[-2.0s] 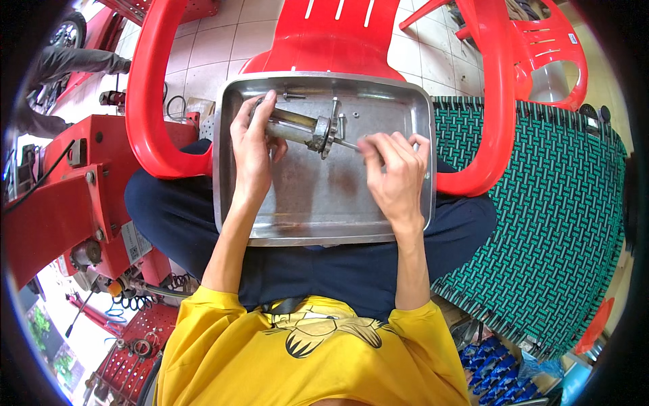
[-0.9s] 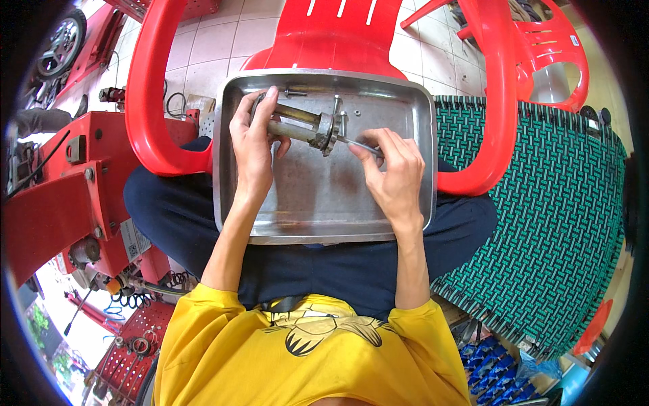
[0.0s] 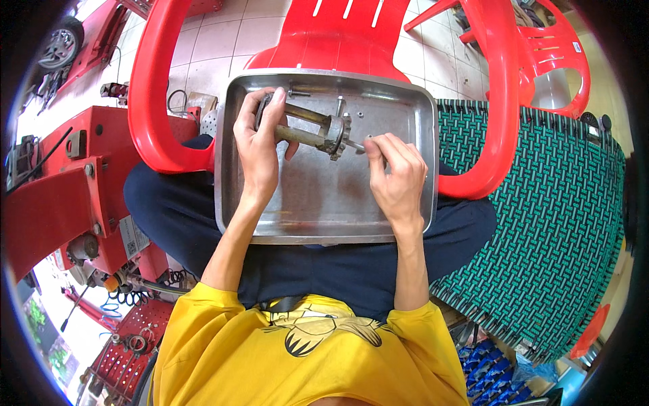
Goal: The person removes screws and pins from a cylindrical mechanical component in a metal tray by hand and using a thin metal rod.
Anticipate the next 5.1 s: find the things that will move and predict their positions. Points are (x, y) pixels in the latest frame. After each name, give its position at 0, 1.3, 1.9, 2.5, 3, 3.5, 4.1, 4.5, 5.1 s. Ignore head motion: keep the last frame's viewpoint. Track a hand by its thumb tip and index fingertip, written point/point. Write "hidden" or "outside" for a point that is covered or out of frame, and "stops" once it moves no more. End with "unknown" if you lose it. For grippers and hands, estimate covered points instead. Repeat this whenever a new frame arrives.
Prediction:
cylindrical metal component with sprocket: (304, 126) (299, 133) (298, 134) (306, 134) (340, 115) (322, 107) (356, 133) (374, 154) (349, 128)
long silver bolt: hidden hidden hidden hidden hidden hidden (403, 128) (432, 167) (428, 142)
thin threaded metal rod: (355, 146) (357, 149) (357, 148) (353, 199) hidden hidden hidden hidden hidden
left hand: (278, 93)/(283, 95) (280, 109)/(273, 98) (269, 108)/(271, 93) (345, 152)/(297, 51) (376, 173)/(343, 54) (347, 163)/(320, 51) (366, 185)/(356, 88) (378, 221)/(370, 102) (360, 186)/(338, 75)
right hand: (359, 145)/(370, 147) (359, 148)/(365, 144) (350, 154)/(356, 142) (388, 131)/(394, 122) (374, 137)/(379, 124) (347, 123)/(356, 110) (398, 141)/(414, 136) (428, 174)/(440, 165) (444, 153)/(450, 137)

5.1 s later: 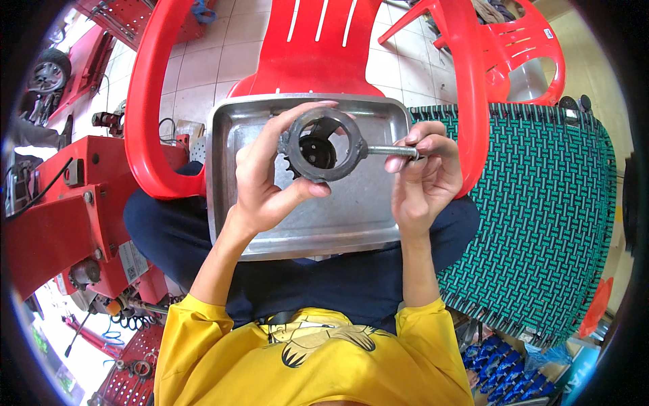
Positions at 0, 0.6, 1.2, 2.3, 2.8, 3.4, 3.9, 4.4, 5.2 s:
cylindrical metal component with sprocket: (320, 147) (350, 185) (345, 186) (291, 143) (303, 142) (313, 156) (305, 148) (307, 148) (325, 204)
long silver bolt: (393, 151) (415, 187) (409, 197) (359, 131) (363, 138) (378, 157) (377, 148) (363, 152) (377, 211)
left hand: (334, 198)/(309, 100) (347, 252)/(346, 136) (343, 248)/(344, 137) (318, 188)/(295, 104) (323, 186)/(304, 110) (329, 201)/(314, 120) (325, 198)/(310, 115) (315, 181)/(302, 115) (332, 230)/(325, 176)
right hand: (409, 159)/(414, 144) (434, 210)/(425, 175) (448, 225)/(414, 208) (371, 131)/(381, 112) (385, 143)/(392, 133) (389, 169)/(402, 153) (388, 161)/(396, 141) (374, 155)/(378, 148) (378, 217)/(388, 210)

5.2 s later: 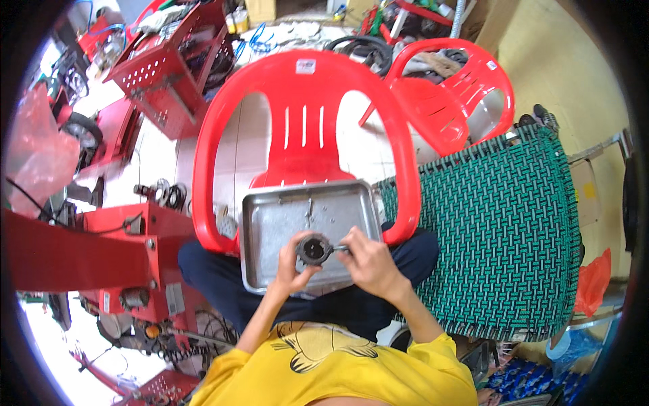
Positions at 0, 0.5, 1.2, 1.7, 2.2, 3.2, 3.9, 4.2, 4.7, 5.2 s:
cylindrical metal component with sprocket: (314, 250) (317, 252) (332, 243) (339, 239) (346, 249) (330, 248) (335, 250) (336, 251) (337, 246) (348, 213)
long silver bolt: (341, 248) (342, 251) (360, 240) (363, 238) (368, 249) (359, 249) (364, 248) (365, 249) (366, 243) (370, 205)
left hand: (321, 267)/(312, 233) (321, 265)/(318, 237) (334, 257)/(330, 226) (339, 255)/(337, 224) (342, 265)/(343, 232) (331, 265)/(329, 231) (334, 267)/(332, 233) (334, 267)/(332, 234) (340, 262)/(332, 228) (354, 232)/(342, 199)
right hand: (341, 251)/(348, 247) (342, 256)/(348, 256) (356, 243)/(360, 239) (365, 240)/(369, 235) (367, 246)/(372, 244) (357, 250)/(364, 245) (363, 248)/(367, 245) (364, 251)/(370, 246) (368, 241)/(370, 241) (371, 200)/(369, 198)

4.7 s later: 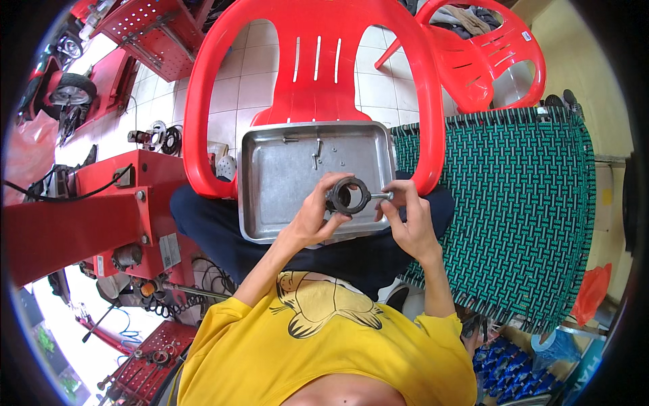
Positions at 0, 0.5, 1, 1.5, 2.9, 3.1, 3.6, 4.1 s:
cylindrical metal component with sprocket: (348, 196) (363, 159) (361, 148) (358, 143) stops
long silver bolt: (381, 196) (390, 152) (391, 144) (387, 141) (385, 141) (381, 137) (384, 142) (379, 138)
left hand: (349, 214)/(344, 175) (368, 180)/(358, 141) (366, 169)/(357, 132) (363, 165)/(350, 128) stops
right hand: (385, 193)/(386, 194) (392, 147)/(389, 144) (390, 136)/(391, 143) (391, 132)/(392, 141) (389, 136)/(391, 140) (388, 136)/(390, 138) (388, 134)/(386, 136) (380, 132)/(379, 137)

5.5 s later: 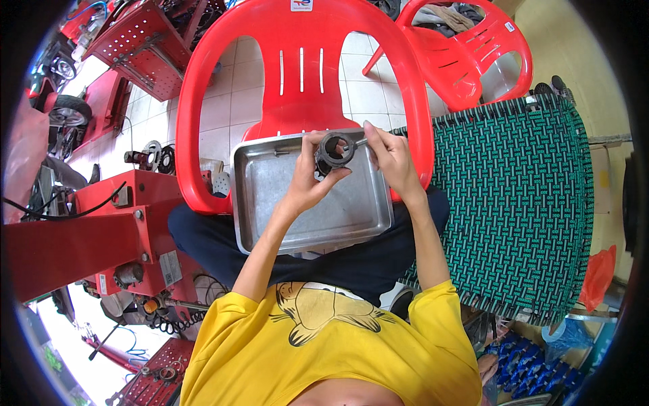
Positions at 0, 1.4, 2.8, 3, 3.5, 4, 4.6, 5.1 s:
cylindrical metal component with sprocket: (336, 150) (336, 158) (343, 170) (344, 172) (343, 172) (339, 197) (340, 205) (336, 196)
long silver bolt: (361, 143) (365, 157) (370, 170) (370, 171) (369, 171) (363, 199) (363, 205) (359, 196)
left hand: (349, 171)/(331, 141) (345, 178)/(333, 144) (348, 192)/(339, 153) (348, 194)/(340, 155) (348, 194)/(340, 155) (340, 220)/(342, 181) (339, 222)/(343, 190) (337, 218)/(337, 180)
right hand: (366, 128)/(369, 150) (367, 153)/(369, 152) (366, 172)/(372, 171) (368, 171)/(372, 172) (367, 173)/(372, 168) (362, 207)/(368, 193) (364, 212)/(372, 199) (362, 205)/(368, 192)

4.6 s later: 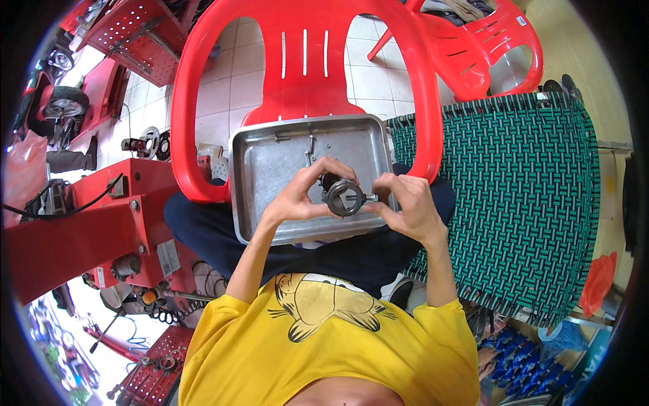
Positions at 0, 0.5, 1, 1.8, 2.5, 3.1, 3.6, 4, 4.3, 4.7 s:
cylindrical metal component with sprocket: (343, 196) (339, 187) (331, 181) (336, 145) (345, 160) (350, 159) (348, 169) (347, 162) (344, 168) (261, 173)
long silver bolt: (367, 197) (363, 187) (356, 182) (314, 137) (327, 144) (325, 158) (323, 173) (320, 163) (318, 172) (236, 186)
left hand: (341, 213)/(346, 180) (340, 209)/(340, 169) (334, 208)/(333, 164) (341, 149)/(319, 139) (359, 178)/(340, 124) (359, 173)/(354, 154) (359, 175)/(349, 158) (360, 168)/(352, 153) (356, 171)/(350, 162) (285, 160)/(277, 161)
right hand: (368, 204)/(377, 191) (367, 196)/(373, 183) (363, 187)/(367, 165) (316, 173)/(340, 118) (341, 185)/(343, 139) (353, 171)/(347, 139) (352, 182)/(343, 148) (354, 177)/(344, 144) (348, 186)/(337, 149) (349, 172)/(354, 145)

